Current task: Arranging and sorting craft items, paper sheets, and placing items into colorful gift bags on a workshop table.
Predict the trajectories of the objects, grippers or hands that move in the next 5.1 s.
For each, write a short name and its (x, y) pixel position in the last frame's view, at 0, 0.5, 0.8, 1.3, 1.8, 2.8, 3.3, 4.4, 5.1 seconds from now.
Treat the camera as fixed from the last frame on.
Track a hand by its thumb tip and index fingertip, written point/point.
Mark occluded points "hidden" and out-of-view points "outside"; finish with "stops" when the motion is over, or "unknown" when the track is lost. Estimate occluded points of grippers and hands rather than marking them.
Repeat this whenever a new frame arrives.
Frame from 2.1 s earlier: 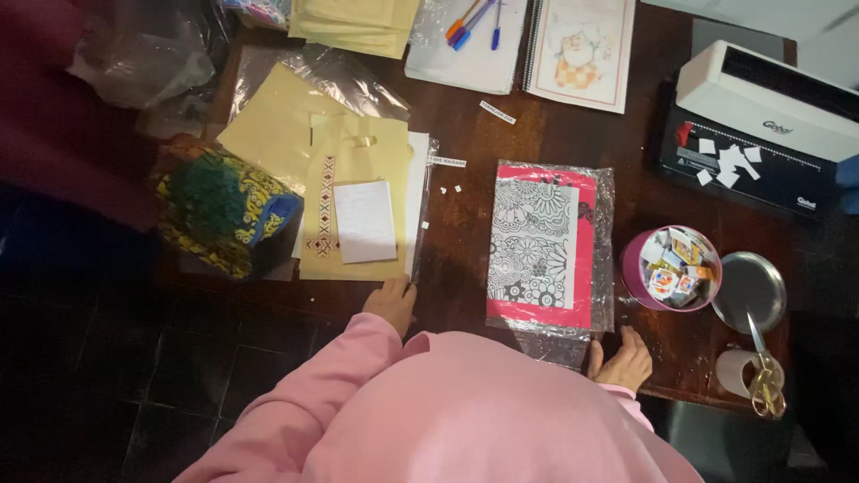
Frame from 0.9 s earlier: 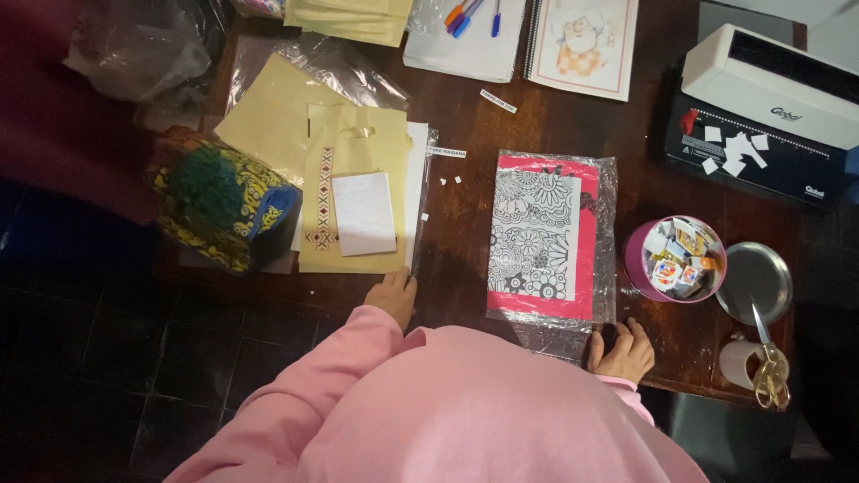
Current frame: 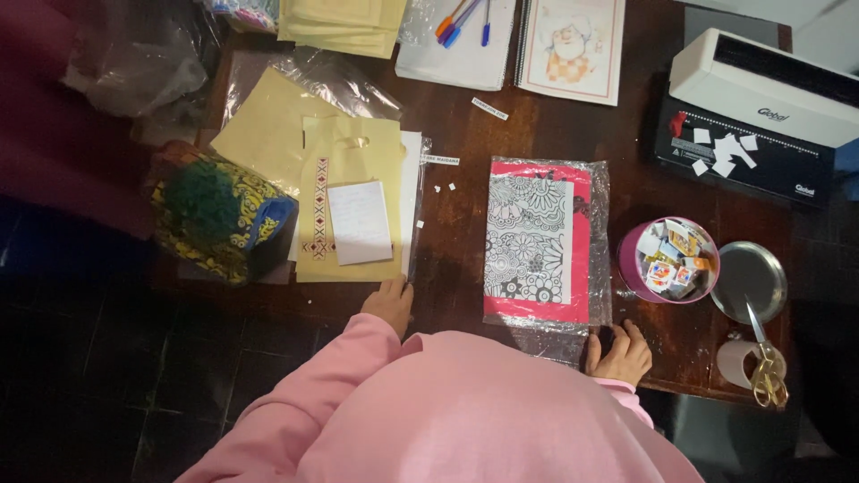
bunch of ballpoint pens: (462, 20) (462, 20) (462, 20) (464, 18) (420, 51) (383, 76) (377, 102) (390, 94) (625, 135)
white spiral notebook with handwriting: (454, 40) (454, 40) (454, 40) (454, 40) (454, 40) (443, 61) (441, 93) (447, 89) (496, 84)
left hand: (409, 319)/(408, 285) (433, 258)/(423, 240) (445, 133)/(434, 122) (485, 38)/(443, 15) (421, 70)/(406, 51) (408, 93)/(398, 102) (398, 131)/(371, 124) (393, 117)/(383, 114) (614, 146)/(607, 140)
right hand: (592, 337)/(616, 324) (610, 326)/(628, 322) (607, 335)/(624, 328) (592, 348)/(614, 345) (594, 353)/(612, 353) (596, 343)/(615, 335) stops

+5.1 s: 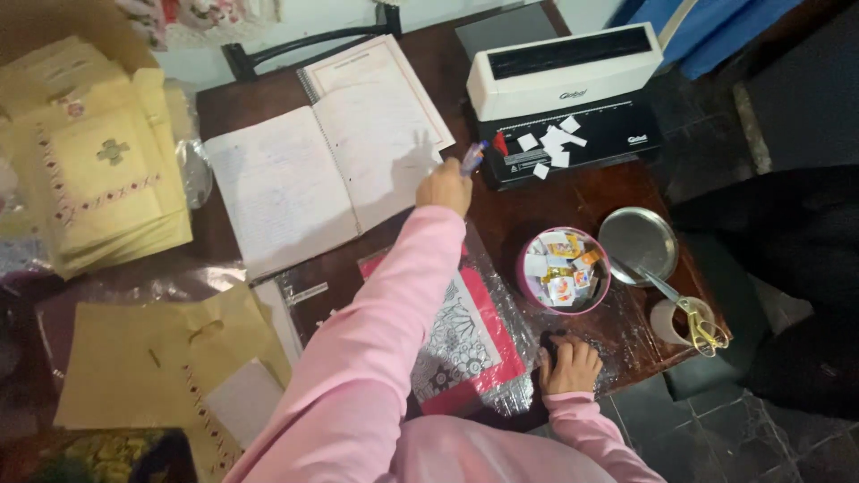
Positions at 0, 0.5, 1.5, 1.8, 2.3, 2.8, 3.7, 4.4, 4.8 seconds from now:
bunch of ballpoint pens: (470, 161) (382, 219) (330, 305) (339, 289) (328, 300) stops
plastic-wrapped pink folder with floral sheet: (454, 335) (454, 335) (429, 325) stops
left hand: (465, 176)/(456, 173) (382, 237)/(377, 222) (352, 308)/(353, 306) (354, 294)/(352, 284) (345, 304)/(338, 293) (340, 306)/(337, 290) stops

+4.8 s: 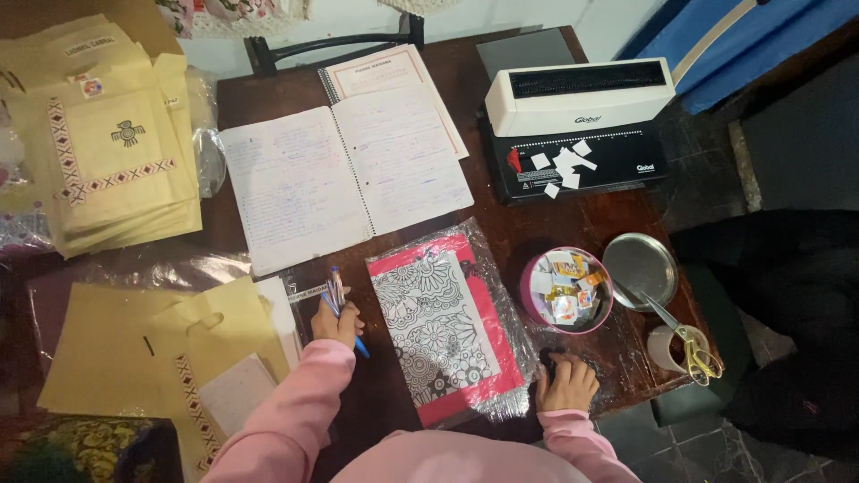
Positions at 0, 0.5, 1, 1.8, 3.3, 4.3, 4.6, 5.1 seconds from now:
bunch of ballpoint pens: (336, 295) (335, 297) (334, 296) (334, 296) (336, 297) (340, 293) (348, 329) (377, 412)
left hand: (348, 306)/(346, 288) (348, 307)/(346, 290) (347, 306)/(345, 290) (347, 307)/(344, 290) (349, 307)/(347, 291) (350, 302)/(348, 286) (364, 323)/(362, 307) (393, 430)/(398, 396)
right hand: (542, 369)/(554, 353) (541, 369)/(553, 354) (540, 371)/(553, 354) (540, 370)/(551, 354) (540, 372)/(553, 359) (542, 367)/(555, 354) (559, 357)/(562, 349) (459, 225)/(475, 218)

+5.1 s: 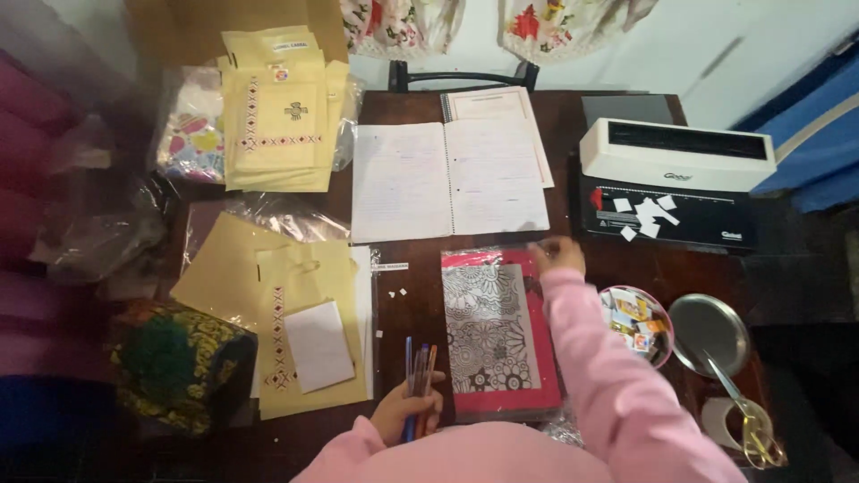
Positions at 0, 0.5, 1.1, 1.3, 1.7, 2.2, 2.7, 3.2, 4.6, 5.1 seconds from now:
bunch of ballpoint pens: (419, 382) (385, 373) (384, 370) (391, 379) (401, 381) (408, 381) (407, 381) (408, 380) (422, 182) (417, 187)
white spiral notebook with handwriting: (448, 178) (451, 181) (453, 185) (452, 186) (453, 187) (452, 186) (452, 188) (455, 187) (417, 184) (417, 184)
left hand: (429, 400)/(439, 377) (400, 389)/(398, 357) (398, 386)/(396, 356) (400, 395)/(398, 363) (411, 404)/(413, 375) (417, 409)/(422, 385) (418, 412)/(423, 385) (417, 411)/(423, 386) (417, 202)/(410, 182) (371, 153)/(364, 140)
right hand: (530, 247)/(546, 246) (520, 238)/(568, 227) (520, 243)/(559, 232) (521, 242)/(560, 231) (521, 244)/(560, 234) (521, 245)/(560, 233) (521, 244)/(552, 221) (525, 244)/(550, 214) unknown

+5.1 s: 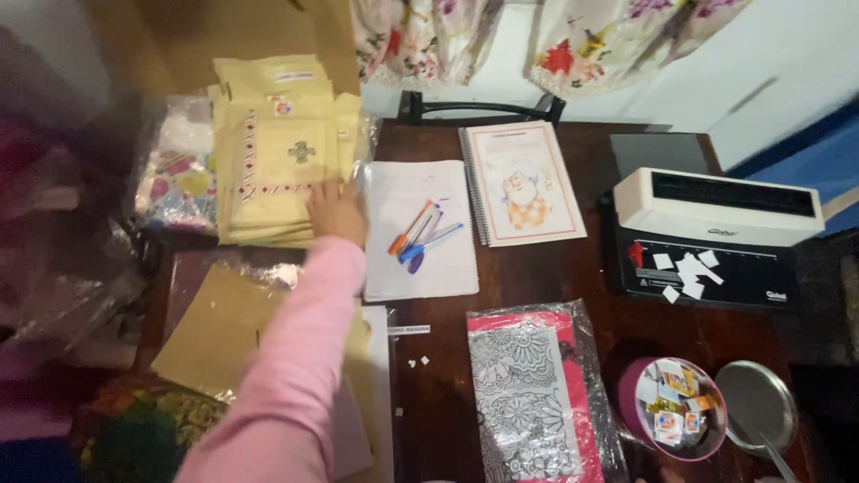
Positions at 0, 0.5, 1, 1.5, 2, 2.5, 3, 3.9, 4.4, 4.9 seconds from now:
bunch of ballpoint pens: (420, 237) (420, 237) (420, 237) (420, 237) (420, 237) (420, 237) (420, 237) (420, 237) (420, 237) (429, 223)
yellow gift bag with name label: hidden (338, 169) (338, 169) (338, 169) (325, 178) (324, 180) (329, 174) (549, 363) (533, 390) (531, 385)
stack of yellow gift bags: (286, 154) (278, 151) (266, 158) (254, 158) stops
left hand: (365, 197)/(356, 182) (329, 203)/(315, 192) (322, 210)/(301, 186) (347, 224)/(315, 210) (331, 237)/(322, 215) (331, 237)/(321, 216) (320, 224)/(320, 217) (500, 459)/(522, 428) (380, 283)/(371, 269) (425, 245)/(414, 227)

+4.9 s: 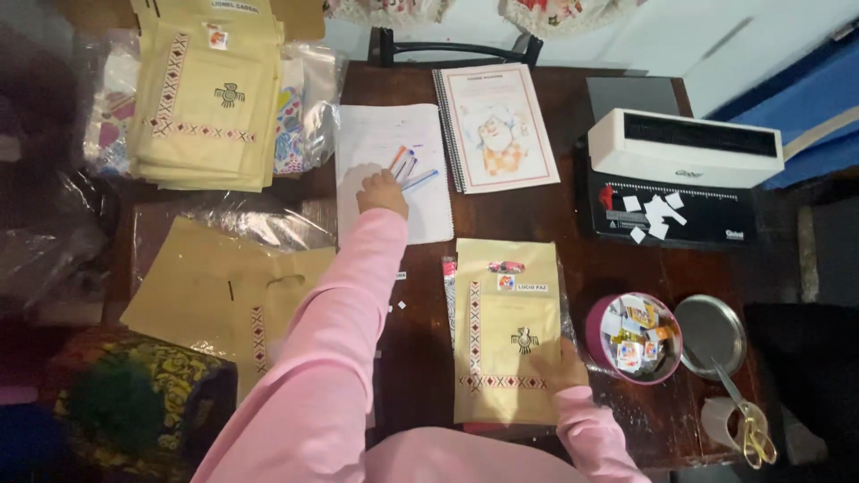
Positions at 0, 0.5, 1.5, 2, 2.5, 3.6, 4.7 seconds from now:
bunch of ballpoint pens: (403, 172) (412, 286) (405, 460) (418, 451) (419, 447) (434, 473) (316, 467)
yellow gift bag with name label: (509, 331) (492, 331) (478, 368) stops
left hand: (399, 198)/(387, 179) (421, 320)/(415, 295) (431, 417)/(443, 400) (444, 424)/(453, 414) (450, 463)/(462, 446) (454, 471)/(453, 452) (314, 443)/(321, 431)
right hand: (533, 357)/(554, 339) (501, 331)/(512, 313) (411, 444)/(408, 420) (414, 453)/(407, 424) (434, 426)/(427, 419) (438, 432)/(440, 431) (422, 453)/(413, 442)

